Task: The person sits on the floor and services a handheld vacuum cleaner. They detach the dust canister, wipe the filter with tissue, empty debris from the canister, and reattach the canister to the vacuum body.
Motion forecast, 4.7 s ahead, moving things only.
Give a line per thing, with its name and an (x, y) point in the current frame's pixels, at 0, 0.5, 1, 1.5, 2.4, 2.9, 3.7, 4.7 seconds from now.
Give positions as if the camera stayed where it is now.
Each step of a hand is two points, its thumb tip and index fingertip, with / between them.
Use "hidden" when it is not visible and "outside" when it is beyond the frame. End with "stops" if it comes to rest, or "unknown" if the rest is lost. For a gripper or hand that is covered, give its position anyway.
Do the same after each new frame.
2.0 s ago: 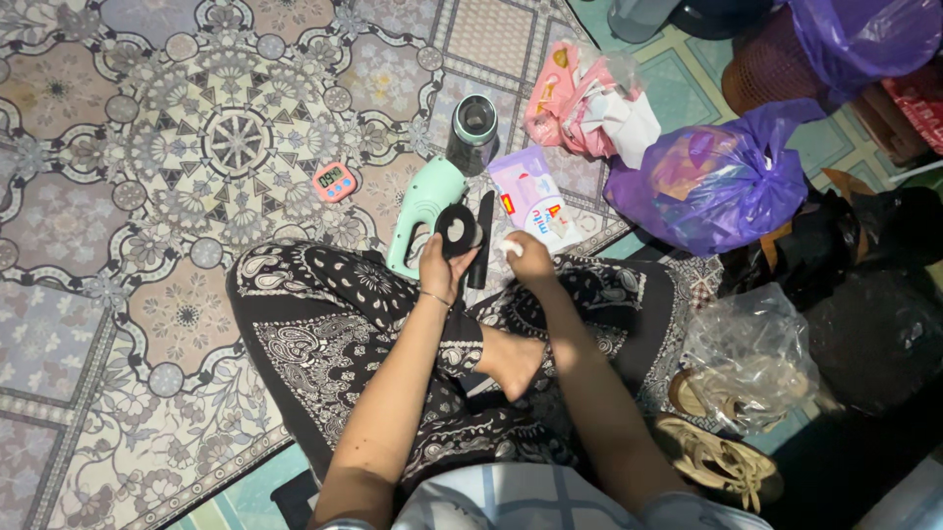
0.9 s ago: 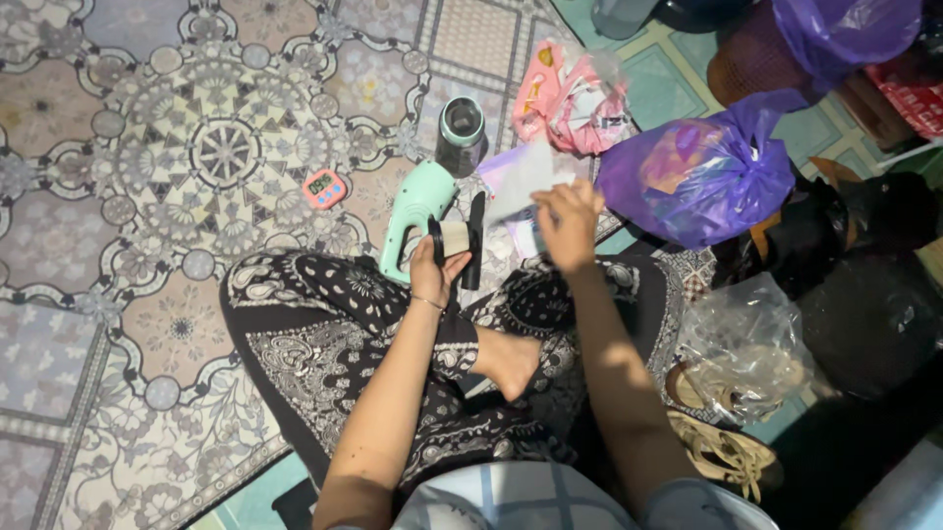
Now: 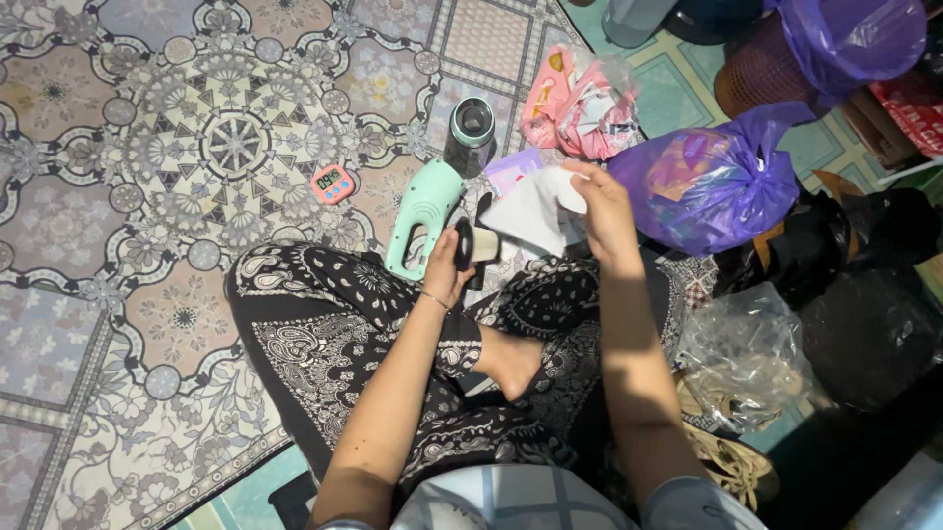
white tissue sheet: (533, 209) (509, 181) (469, 235) (483, 267) (492, 266) (490, 272) (485, 252) (491, 254)
left hand: (456, 226)/(469, 219) (470, 236)/(469, 221) (455, 223)/(467, 208) (465, 226)/(490, 222) (485, 249)/(486, 235) (482, 245)/(481, 233) (454, 229)/(456, 216) (469, 237)/(475, 221)
right hand: (573, 179)/(563, 164) (563, 220)/(550, 185) (509, 296)/(497, 266) (490, 261)/(497, 226) (492, 260)/(516, 222) (486, 271)/(498, 230) (513, 241)/(503, 233) (481, 269)/(504, 221)

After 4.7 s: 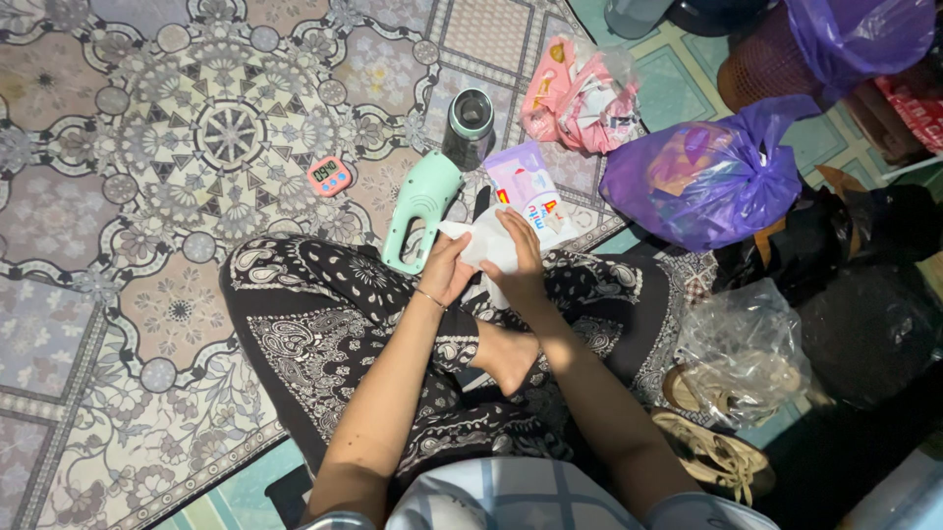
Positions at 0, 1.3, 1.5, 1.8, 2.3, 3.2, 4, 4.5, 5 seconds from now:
round black vacuum filter with white core: hidden (509, 234) (506, 264) (490, 263) (466, 262) (477, 250) (482, 240) stops
white tissue sheet: (489, 247) (515, 229) (500, 251) (490, 276) (471, 252) (486, 264) (487, 259) (487, 260) (491, 252)
left hand: (467, 230)/(474, 214) (448, 223)/(458, 218) (432, 195)/(442, 187) (506, 222)/(519, 230) (469, 213)/(467, 200) (458, 222)/(477, 222) (458, 223)/(476, 216) (453, 223)/(474, 216) (450, 220)/(472, 214)
right hand: (479, 263)/(503, 214) (520, 212)/(497, 203) (503, 242)/(475, 237) (484, 269)/(465, 256) (485, 238)/(463, 237) (491, 243)/(501, 234) (497, 239)/(502, 225) (504, 244)/(511, 223) (510, 239)/(521, 236)

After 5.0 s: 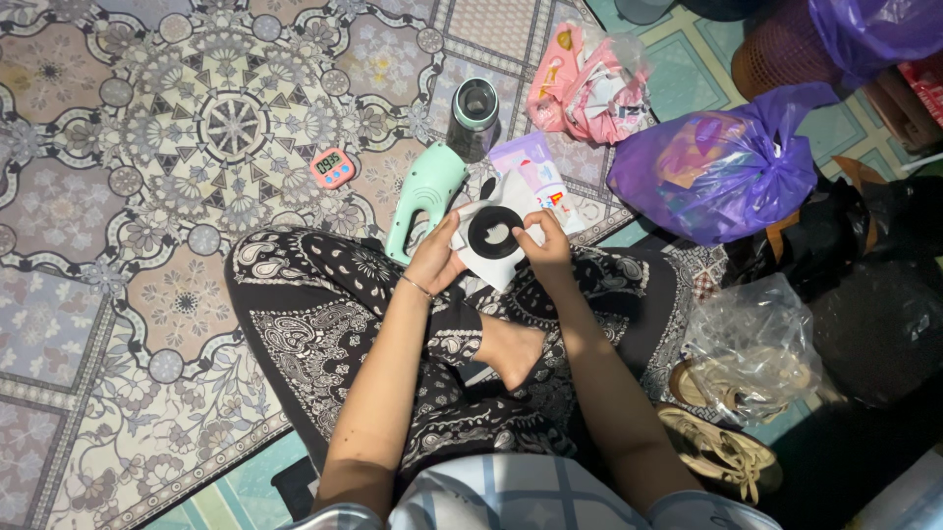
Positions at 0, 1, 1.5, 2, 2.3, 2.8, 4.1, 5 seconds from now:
white tissue sheet: (497, 244) (501, 240) (497, 238) (524, 237) (510, 239) (490, 225) (501, 237) (500, 244)
left hand: (455, 212)/(477, 206) (460, 213)/(484, 205) (476, 219)/(482, 204) (492, 234)/(505, 225) (491, 245)/(503, 235) (483, 251)/(484, 239) (512, 247)/(501, 219) (510, 252)/(501, 219)
right hand: (516, 232)/(527, 229) (517, 227)/(525, 224) (519, 227)/(527, 218) (541, 188)/(527, 184) (514, 216)/(492, 196) (509, 228)/(495, 206) (515, 228)/(502, 216) (480, 252)/(508, 210)

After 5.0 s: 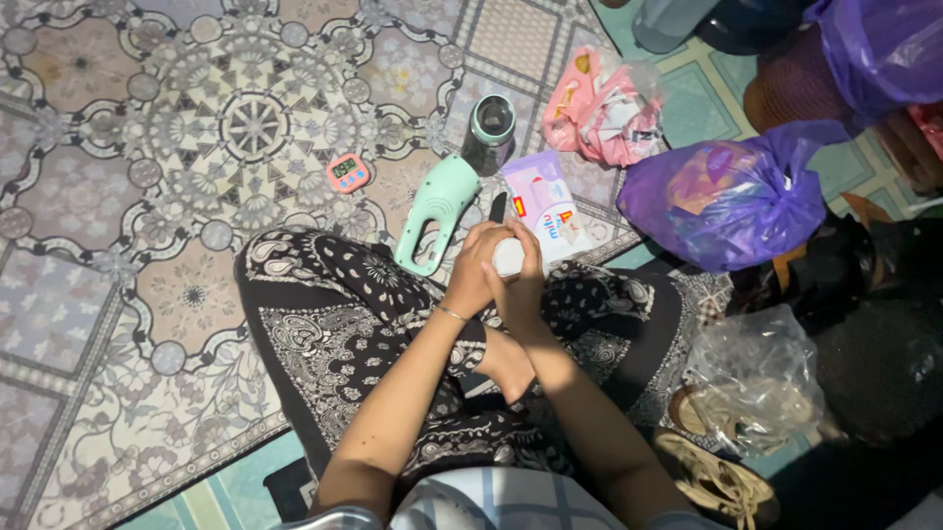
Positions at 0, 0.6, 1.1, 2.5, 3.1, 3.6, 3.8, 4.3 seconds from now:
round black vacuum filter with white core: hidden hidden hidden (478, 257) (484, 255) (490, 252) (499, 244) (501, 242)
white tissue sheet: (507, 258) (517, 248) (504, 258) (473, 255) (478, 263) (484, 257) (492, 256) (499, 254)
left hand: (516, 267)/(510, 233) (516, 274)/(502, 227) (521, 249)/(517, 232) (457, 212)/(475, 220) (464, 215)/(481, 216) (462, 217)/(487, 216) (464, 225)/(485, 218) (469, 223)/(491, 221)
right hand: (486, 264)/(517, 225) (501, 248)/(520, 222) (493, 258)/(504, 230) (479, 282)/(482, 257) (506, 264)/(515, 251) (510, 251)/(520, 251) (521, 242)/(527, 245) (523, 243)/(528, 246)

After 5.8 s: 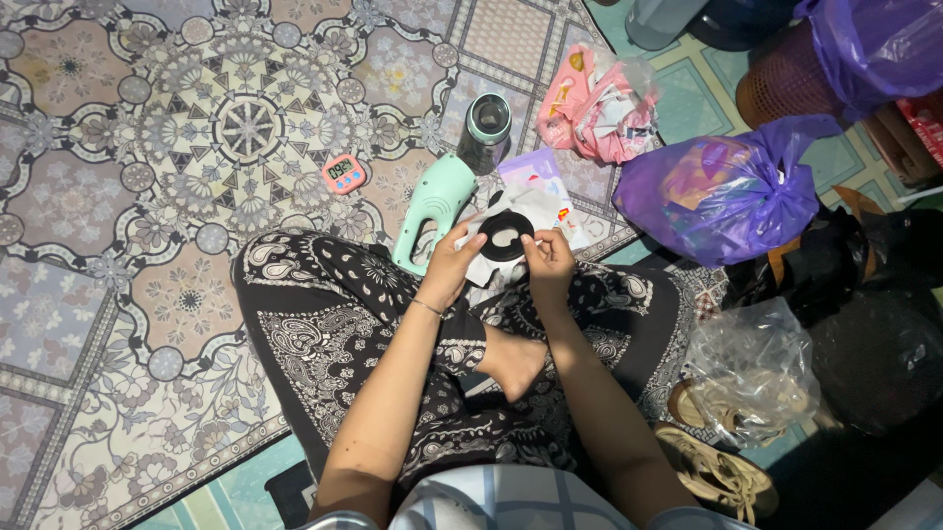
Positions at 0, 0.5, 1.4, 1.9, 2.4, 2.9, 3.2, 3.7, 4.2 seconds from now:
round black vacuum filter with white core: (505, 236) (507, 237) hidden hidden hidden hidden hidden hidden (477, 255)
white tissue sheet: (508, 233) (516, 227) (526, 238) (515, 235) (521, 241) (523, 246) (519, 243) (494, 235) (486, 264)
left hand: (485, 239)/(487, 218) (488, 244)/(490, 222) (501, 283)/(518, 240) (478, 277)/(501, 259) (526, 230)/(518, 209) (538, 258)/(518, 210) (529, 245)/(515, 212) (502, 228)/(481, 201) (473, 218)/(489, 223)
right hand: (523, 238)/(530, 239) (524, 239)/(546, 225) (537, 240)/(515, 221) (538, 230)/(512, 216) (536, 239)/(517, 220) (540, 241)/(518, 221) (532, 241)/(513, 231) (531, 238)/(510, 233) (512, 248)/(510, 242)

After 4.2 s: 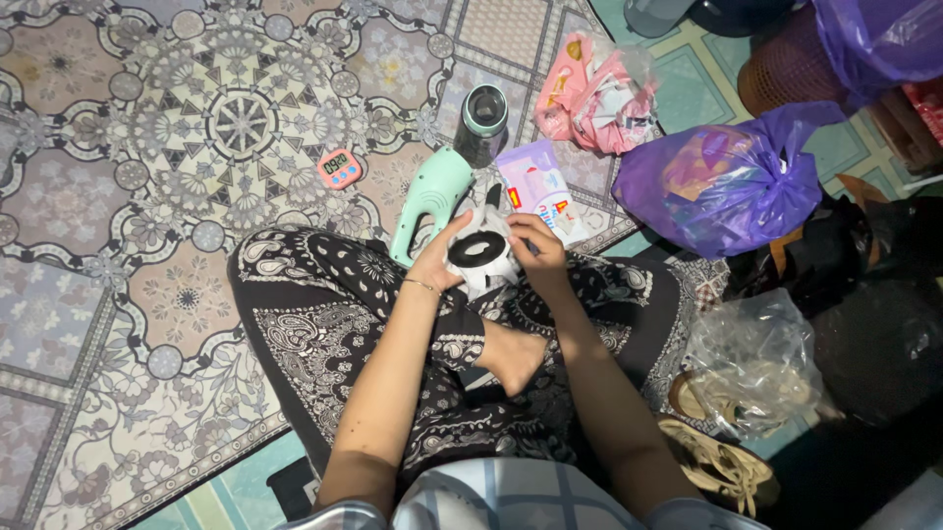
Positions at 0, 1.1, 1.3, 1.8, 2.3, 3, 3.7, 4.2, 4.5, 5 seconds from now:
white tissue sheet: (485, 258) (488, 258) (476, 241) (485, 233) (489, 238) (466, 228) (473, 234) (492, 237) stops
left hand: (471, 211)/(488, 217) (472, 218)/(482, 223) (477, 219)/(455, 203) (493, 229)/(466, 201) (501, 251)/(486, 216) (481, 225)/(455, 197) (489, 234)/(464, 204) (509, 246)/(486, 207) (516, 253)/(493, 209) (505, 248)/(482, 206)
right hand: (511, 241)/(509, 235) (523, 228)/(504, 234) (516, 240)/(520, 224) (520, 232)/(496, 227) (495, 261)/(502, 214) (492, 246)/(490, 227) (474, 272)/(488, 215) (482, 277)/(504, 217) (486, 265)/(516, 215) (501, 263)/(536, 202)

